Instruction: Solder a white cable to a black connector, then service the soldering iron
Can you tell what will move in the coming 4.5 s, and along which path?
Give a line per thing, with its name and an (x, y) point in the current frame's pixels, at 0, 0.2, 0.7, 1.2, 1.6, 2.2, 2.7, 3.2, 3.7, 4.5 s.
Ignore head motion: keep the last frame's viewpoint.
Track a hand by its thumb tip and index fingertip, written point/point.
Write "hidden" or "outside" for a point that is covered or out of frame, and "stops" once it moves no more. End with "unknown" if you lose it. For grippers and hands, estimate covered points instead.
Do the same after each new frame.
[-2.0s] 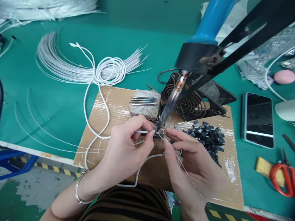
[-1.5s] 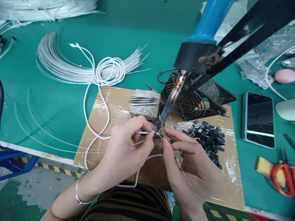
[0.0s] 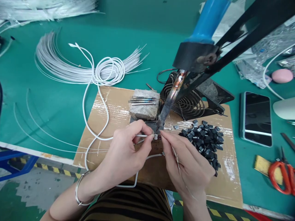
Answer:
thin silver solder wire: (180, 170) (179, 172) (178, 163) (179, 164) (184, 168) (181, 165) (181, 165) (181, 167) stops
right hand: (165, 140)/(161, 134) (161, 143)/(156, 135) (179, 143)/(175, 130) (185, 149)/(181, 147) (168, 147)/(171, 154) (166, 146)/(170, 155) (166, 147)/(171, 155) (165, 147)/(169, 153) (163, 147)/(168, 151) (164, 145)/(168, 153)

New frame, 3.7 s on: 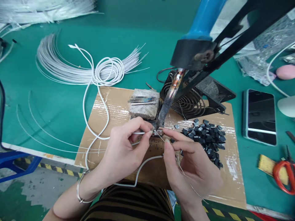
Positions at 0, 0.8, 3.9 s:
coiled white cable with connectors: (97, 82) (97, 82) (87, 106)
left hand: (149, 132)/(154, 138) (152, 134)/(155, 140) (139, 180)/(148, 185)

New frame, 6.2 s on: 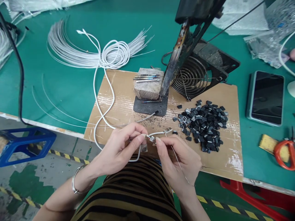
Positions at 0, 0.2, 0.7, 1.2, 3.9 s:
coiled white cable with connectors: (104, 64) (104, 63) (103, 63) (99, 61) (97, 68)
thin silver solder wire: (180, 166) (179, 168) (177, 186) (182, 159) hidden
left hand: (144, 135)/(147, 140) (144, 136)/(147, 140) (143, 137)/(147, 142) (142, 138)/(149, 137) (107, 56)/(102, 58)
right hand: (157, 141)/(156, 149) (157, 142)/(156, 149) (155, 146)/(154, 149) (162, 143)/(161, 150) (135, 157)/(121, 166)

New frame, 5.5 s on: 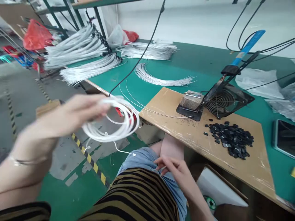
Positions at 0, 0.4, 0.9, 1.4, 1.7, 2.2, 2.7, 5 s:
coiled white cable with connectors: (112, 120) (157, 152) (185, 174) (201, 208) (199, 195) (201, 187) (194, 170) (186, 195)
right hand: (160, 158)/(152, 164) (167, 159)/(165, 146) (203, 184)/(198, 186) outside (206, 201)/(209, 202) (203, 191)/(201, 188) (207, 170)/(204, 183) (186, 179)/(184, 186)

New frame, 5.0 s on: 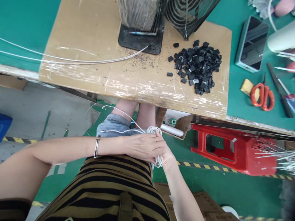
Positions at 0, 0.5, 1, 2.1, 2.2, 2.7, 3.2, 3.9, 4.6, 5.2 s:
coiled white cable with connectors: (157, 146) (159, 150) (161, 153) (166, 145) (167, 145) (167, 144) (161, 137) (179, 140) (157, 144) (167, 140)

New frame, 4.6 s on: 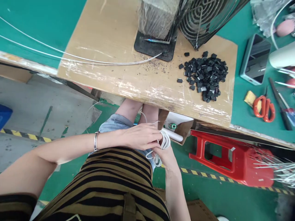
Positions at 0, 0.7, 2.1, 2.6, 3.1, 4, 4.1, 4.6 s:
coiled white cable with connectors: (161, 146) (171, 143) (170, 151) (185, 154) (241, 199) outside outside outside
left hand: (159, 145)/(156, 146) (158, 153)/(155, 157) (189, 169)/(165, 157) (203, 161)/(168, 154) outside/(237, 201) unknown
right hand: (147, 146)/(151, 140) (166, 134)/(164, 139) (154, 160)/(169, 153) (174, 170)/(182, 157) unknown

